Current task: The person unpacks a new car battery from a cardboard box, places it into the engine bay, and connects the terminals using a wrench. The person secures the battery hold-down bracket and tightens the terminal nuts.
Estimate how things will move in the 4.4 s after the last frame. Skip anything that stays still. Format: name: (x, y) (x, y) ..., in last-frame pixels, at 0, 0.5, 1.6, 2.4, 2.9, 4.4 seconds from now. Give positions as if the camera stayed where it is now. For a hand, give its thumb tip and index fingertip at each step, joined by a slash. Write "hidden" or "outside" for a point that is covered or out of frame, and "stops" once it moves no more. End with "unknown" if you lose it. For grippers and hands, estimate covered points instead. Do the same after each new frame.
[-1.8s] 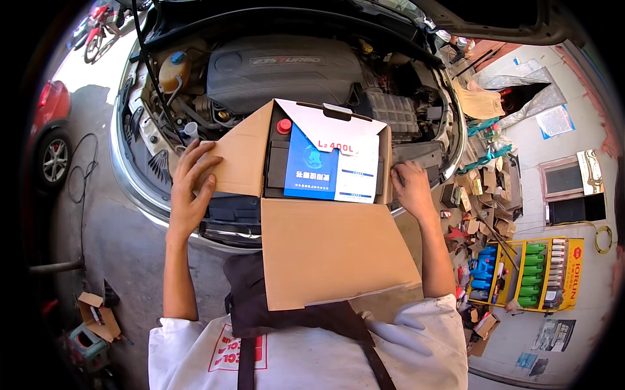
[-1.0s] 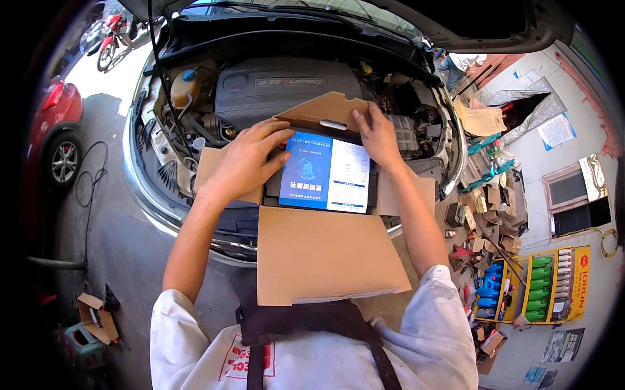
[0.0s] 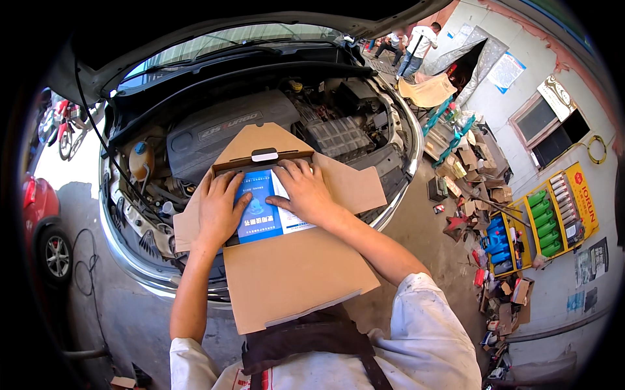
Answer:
cardboard battery box: (278, 224) (278, 224) (278, 224) (267, 202) (265, 198) (261, 199)
blue and white manual: (269, 205) (295, 195) (418, 313) stops
left hand: (244, 193)/(241, 174) (238, 181)/(237, 161) (248, 215)/(240, 182) (257, 244)/(249, 228) (261, 246)/(254, 231) (250, 251)/(239, 236)
right hand: (271, 201)/(276, 165) (311, 184)/(314, 171) (400, 259)/(398, 259) (275, 200)/(277, 194) (270, 196)/(278, 177) (262, 199)/(254, 196)

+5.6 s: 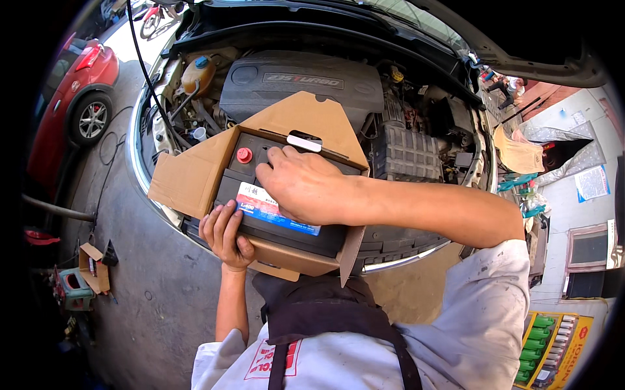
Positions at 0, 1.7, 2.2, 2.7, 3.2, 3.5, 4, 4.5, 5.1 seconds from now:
cardboard battery box: (278, 195) (341, 291) (377, 366) (359, 363) (399, 349) (399, 349) hidden hidden hidden
black car battery: (283, 195) (373, 336) (411, 385) outside outside outside (488, 288) (477, 212) (470, 205)
left hand: (242, 234)/(239, 210) (327, 346)/(329, 319) (369, 365)/(367, 354) (340, 377)/(337, 372) (367, 368)/(352, 371) (377, 358)/(374, 367) (445, 273)/(449, 282) (447, 243)/(453, 231) (435, 234)/(439, 244)
right hand: (275, 191)/(276, 175) (365, 346)/(376, 352) (409, 387)/outside outside outside outside (496, 322)/(500, 321) (495, 231)/(492, 227) (485, 225)/(490, 213)

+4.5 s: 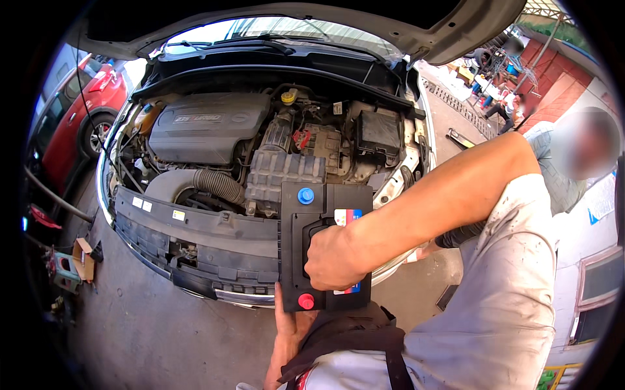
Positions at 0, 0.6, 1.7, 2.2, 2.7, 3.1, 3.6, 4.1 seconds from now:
black car battery: (325, 246) (328, 237) (320, 228) (324, 227) (323, 225) (325, 227) (325, 225) (321, 235)
red terminal cap: (306, 301) (306, 301) (294, 280) (295, 178) (300, 175) (294, 278) stops
left hand: (274, 282)/(304, 271) (269, 269)/(288, 284) (300, 286)/(289, 277) (303, 181)/(300, 167) (305, 184)/(299, 172) (296, 286)/(288, 278) (289, 288)/(277, 274) (272, 261)/(307, 262)
right hand: (342, 277)/(342, 270) (313, 264)/(327, 247) (315, 258)/(321, 238) (307, 256)/(323, 238) (306, 259)/(321, 240) (308, 259)/(321, 242) (313, 248)/(320, 214) (309, 239)/(314, 210)

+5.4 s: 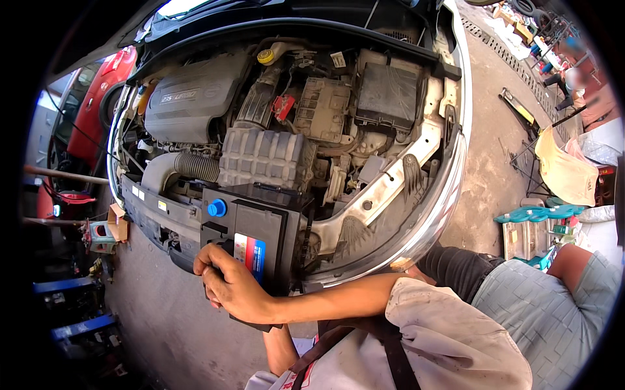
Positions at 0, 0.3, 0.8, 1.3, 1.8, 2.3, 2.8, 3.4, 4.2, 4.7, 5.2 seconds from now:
black car battery: (252, 255) (254, 250) (269, 143) (313, 84) (328, 90) (332, 91) (333, 95) (331, 94) (321, 89) stops
left hand: (228, 281)/(244, 258) (233, 280)/(247, 258) (253, 202)/(265, 183) (271, 139)/(279, 130) (294, 137)/(306, 136) (305, 128)/(317, 133) (311, 127)/(319, 139) (309, 128)/(322, 133) (313, 106)/(299, 124) (321, 106)/(291, 119) (329, 112)/(293, 120)
right hand: (201, 268)/(198, 272) (210, 252)/(205, 253) (233, 112)/(230, 110) (309, 38)/(310, 33) (328, 43)/(327, 38) (322, 50)/(322, 48) (322, 64)/(321, 63) (318, 66)/(316, 64) (312, 62)/(314, 61) (308, 62)/(310, 58) (315, 65)/(317, 63)

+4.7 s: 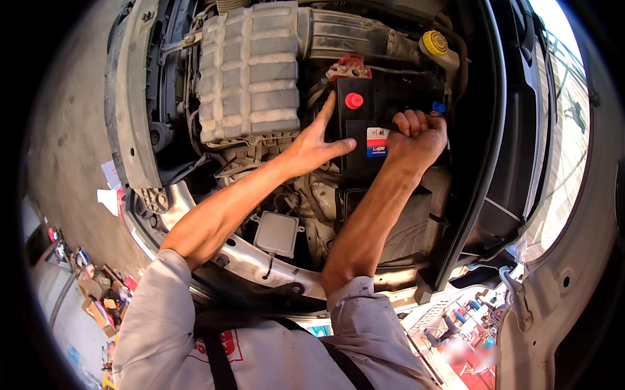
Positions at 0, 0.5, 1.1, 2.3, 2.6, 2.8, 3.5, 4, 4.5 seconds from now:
black car battery: (389, 129) (386, 125) (381, 123) (379, 124) (378, 122) (379, 124) (378, 115) stops
red positive cable clamp: (349, 69) (349, 69) (349, 69) (341, 66) (337, 67) (342, 69) (330, 71) (338, 77) (336, 76)
left hand: (356, 144)/(331, 92) (351, 148)/(330, 95) (352, 138)/(330, 102) (314, 73)/(325, 49) (311, 75)/(329, 47) (316, 81)/(338, 56) (315, 83)/(323, 61) stops
right hand: (429, 109)/(435, 114) (424, 115)/(428, 119) (418, 111)/(424, 108) (409, 114)/(417, 115) (407, 113)/(414, 113) (407, 113)/(414, 113) (404, 100)/(408, 98) (442, 114)/(444, 112) (430, 90)/(433, 89)

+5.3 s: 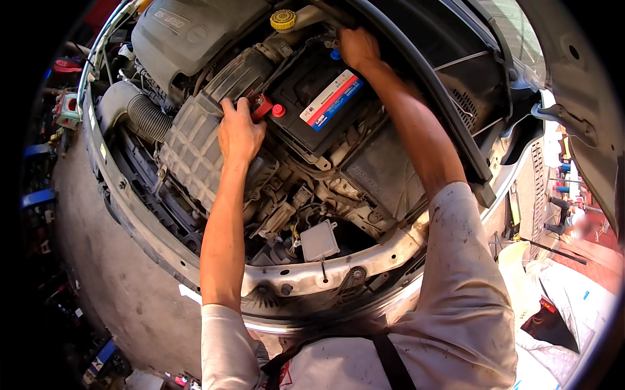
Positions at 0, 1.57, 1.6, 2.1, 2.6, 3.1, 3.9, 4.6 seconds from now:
red terminal cap: (278, 110) (278, 110) (278, 110) (278, 110) (278, 110) (278, 110) (278, 110) (277, 97)
left hand: (258, 119)/(246, 103) (257, 117)/(247, 96) (254, 117)/(244, 96) (261, 116)/(252, 94) (257, 118)/(252, 94) (258, 121)/(252, 107) (265, 121)/(256, 108) (262, 118)/(251, 89)
right hand: (342, 41)/(342, 36) (301, 80)/(309, 73) (299, 79)/(306, 74) (314, 72)/(324, 70) (312, 73)/(318, 72) (296, 79)/(319, 68) (290, 110)/(293, 99) (278, 99)/(284, 95)

